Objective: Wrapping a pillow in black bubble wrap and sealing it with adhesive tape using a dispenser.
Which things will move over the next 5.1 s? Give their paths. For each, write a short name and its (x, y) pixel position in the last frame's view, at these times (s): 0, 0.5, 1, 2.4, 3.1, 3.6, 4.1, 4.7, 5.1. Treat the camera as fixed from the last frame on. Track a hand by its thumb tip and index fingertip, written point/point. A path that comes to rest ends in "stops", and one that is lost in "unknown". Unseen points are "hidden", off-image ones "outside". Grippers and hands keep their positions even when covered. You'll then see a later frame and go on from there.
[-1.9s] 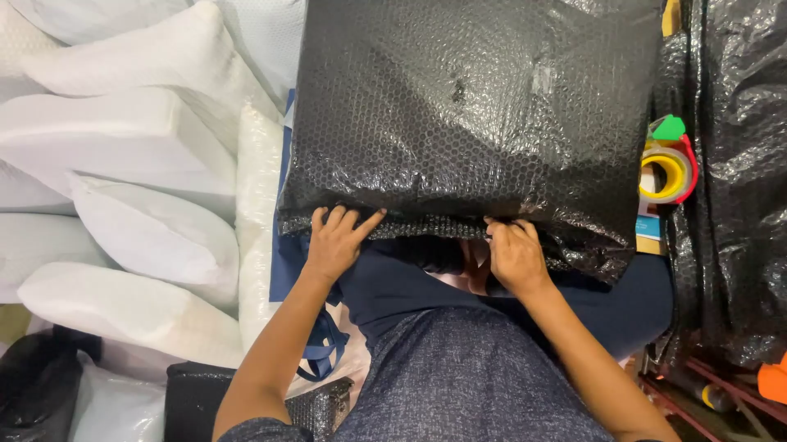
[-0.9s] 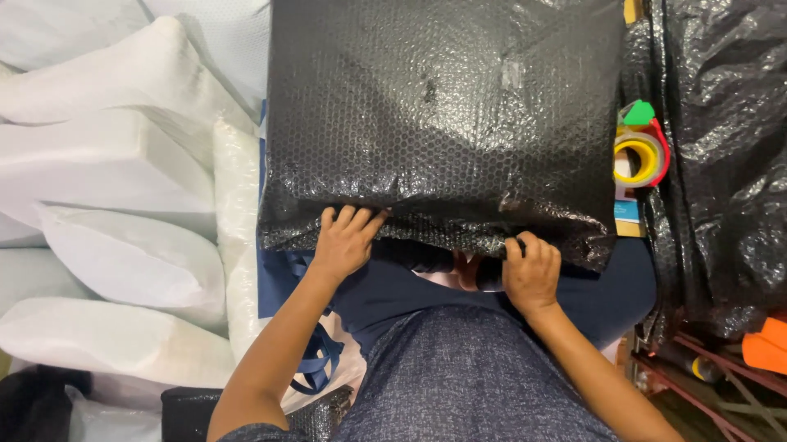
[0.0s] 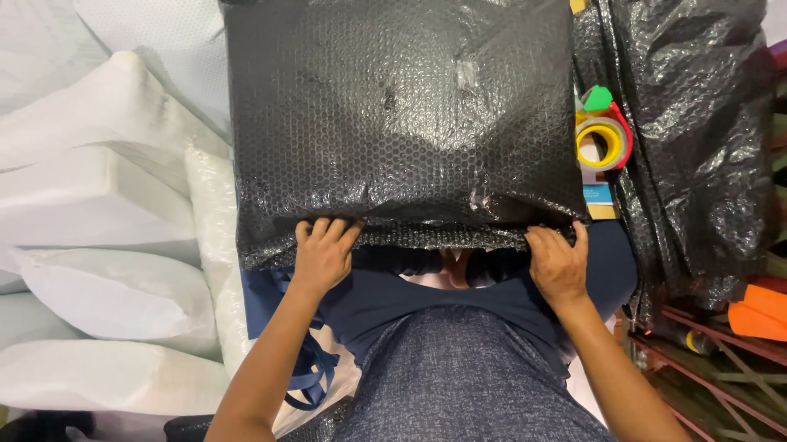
left hand: (346, 237)/(361, 223) (346, 238)/(361, 223) (346, 239)/(360, 225) (345, 238)/(360, 226) (337, 237)/(345, 224) (333, 236)/(342, 224) (338, 233)/(345, 229) stops
right hand: (532, 235)/(527, 234) (544, 247)/(540, 239) (564, 241)/(556, 239) (556, 233)/(547, 232) (565, 233)/(555, 222) (527, 240)/(535, 228) (458, 221)/(457, 225) (453, 230)/(451, 232) (450, 230)/(449, 233)

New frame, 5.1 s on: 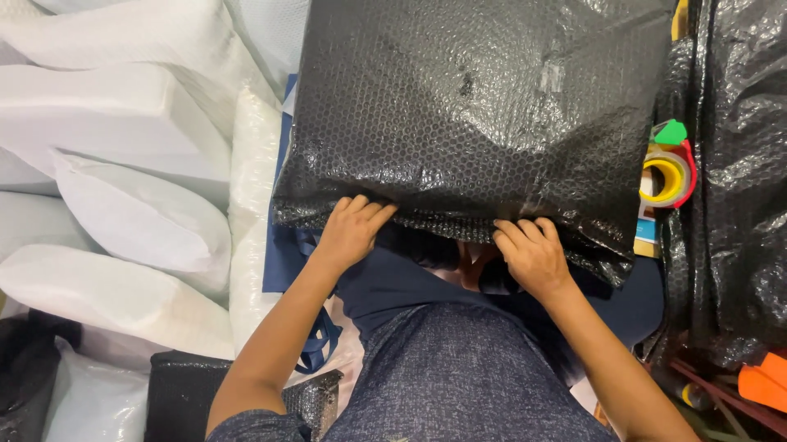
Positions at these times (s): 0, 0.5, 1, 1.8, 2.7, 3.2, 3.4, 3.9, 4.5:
right hand: (501, 231)/(498, 234) (497, 242)/(500, 240) (488, 252)/(489, 249) (490, 242)/(487, 238) (495, 241)/(493, 243) (496, 242)/(499, 233) (501, 231)/(500, 230) (494, 230)/(494, 235) (490, 233)/(490, 236)

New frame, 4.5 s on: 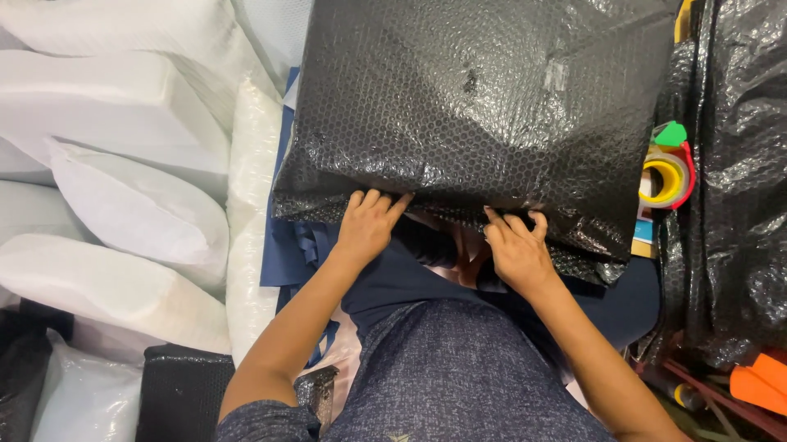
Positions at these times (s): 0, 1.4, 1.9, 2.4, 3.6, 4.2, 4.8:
pillow in black bubble wrap: (480, 96) (481, 95) (480, 104) (464, 91) (482, 91) stops
yellow, red and green tape dispenser: (667, 172) (667, 172) (667, 172) (667, 172) (627, 219) (489, 259) (471, 272)
left hand: (393, 209)/(409, 197) (400, 201)/(393, 201) (405, 217)/(397, 208) (395, 222)/(398, 210) (516, 248)/(521, 206) (491, 256)/(493, 212) (483, 242)/(491, 229)
right hand: (490, 229)/(490, 232) (505, 216)/(499, 215) (537, 306)/(544, 293) unknown

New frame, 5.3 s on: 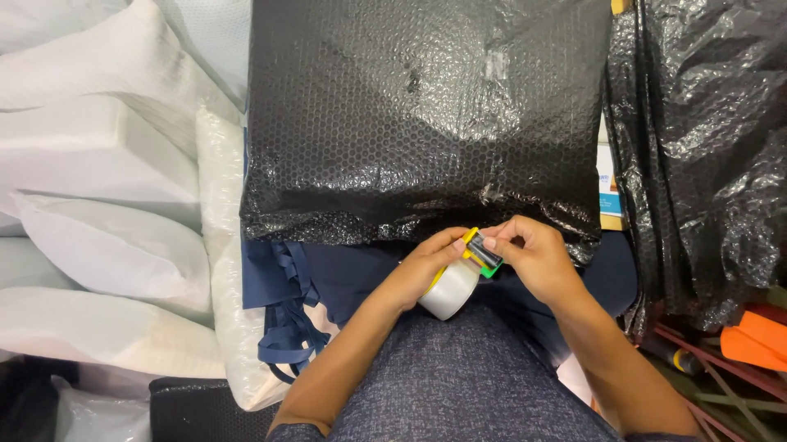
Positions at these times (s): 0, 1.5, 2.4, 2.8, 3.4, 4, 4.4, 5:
yellow, red and green tape dispenser: (457, 275) (462, 282) (456, 279) (457, 279) (467, 274) (501, 284) (528, 244) (617, 196)
piece of clear tape: hidden (493, 251) (486, 254) (483, 253) (483, 257) (476, 248) hidden hidden
left hand: (465, 244)/(474, 234) (477, 267)/(478, 252) (471, 266)/(471, 252) (472, 266)/(473, 253) (478, 273)/(476, 250) (496, 300)/(506, 262) (532, 214)/(554, 201) (527, 216)/(541, 181)
right hand: (487, 240)/(495, 246) (495, 247)/(505, 255) (485, 246)/(487, 252) (483, 246)/(484, 251) (477, 252)/(480, 255) (476, 245)/(479, 253) (532, 268)/(529, 254) (625, 212)/(616, 208)

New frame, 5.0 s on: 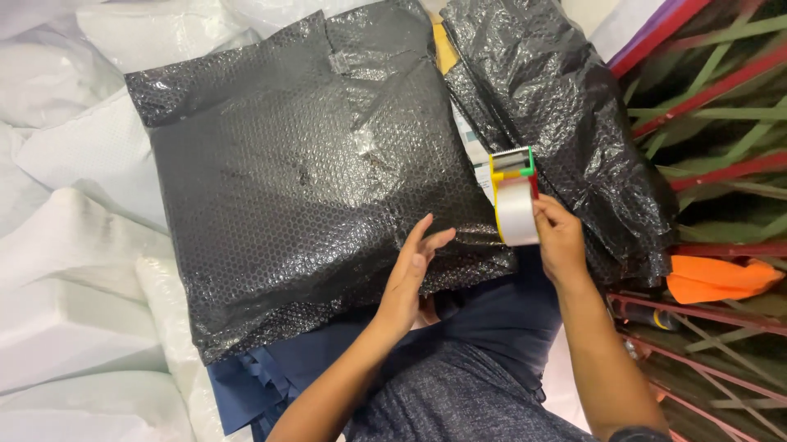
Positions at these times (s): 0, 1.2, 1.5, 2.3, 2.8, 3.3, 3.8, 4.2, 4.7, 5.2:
yellow, red and green tape dispenser: (515, 199) (504, 188) stops
piece of clear tape: hidden hidden hidden (450, 252) (409, 265) (373, 264) (375, 273) (391, 271) (374, 277) (388, 283)
left hand: (417, 252)/(429, 216) (356, 313)/(368, 286) (360, 314)/(375, 288) (447, 271)/(439, 246) (405, 266)/(409, 263) (352, 261)/(358, 258) (359, 275)/(360, 267) (355, 281)/(358, 257) (359, 275)/(366, 272) (388, 287)/(383, 278)
right hand: (530, 209)/(522, 208) (531, 197)/(523, 194) (549, 192)/(536, 192) (460, 243)/(461, 202) (409, 256)/(406, 218) (427, 278)/(391, 264) (394, 273)/(391, 286) (394, 280)/(395, 286) (396, 278)/(390, 266) (389, 278)/(389, 274)

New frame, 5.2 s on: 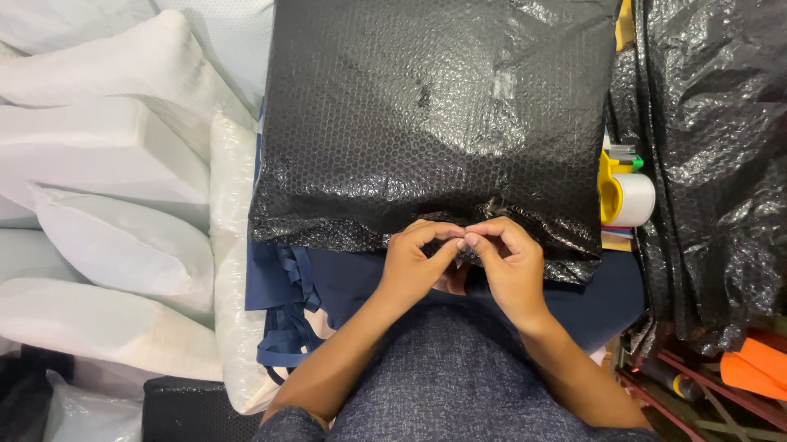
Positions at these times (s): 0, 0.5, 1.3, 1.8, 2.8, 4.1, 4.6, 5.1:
piece of clear tape: (464, 241) (468, 236) (479, 234) (476, 239) (444, 250) (457, 259) (460, 257) (444, 254)
left hand: (463, 245)/(462, 234) (467, 246)/(470, 226) (468, 237)/(470, 236) (475, 241)/(473, 236) (443, 251)/(441, 243) (420, 249)/(415, 253) (418, 247)/(416, 241) (418, 245)/(420, 239)
right hand: (466, 237)/(467, 233) (474, 234)/(475, 232) (485, 228)/(487, 226) (483, 234)/(483, 229) (441, 258)/(453, 235) (455, 268)/(451, 258) (460, 261)/(455, 255) (456, 256)/(441, 252)

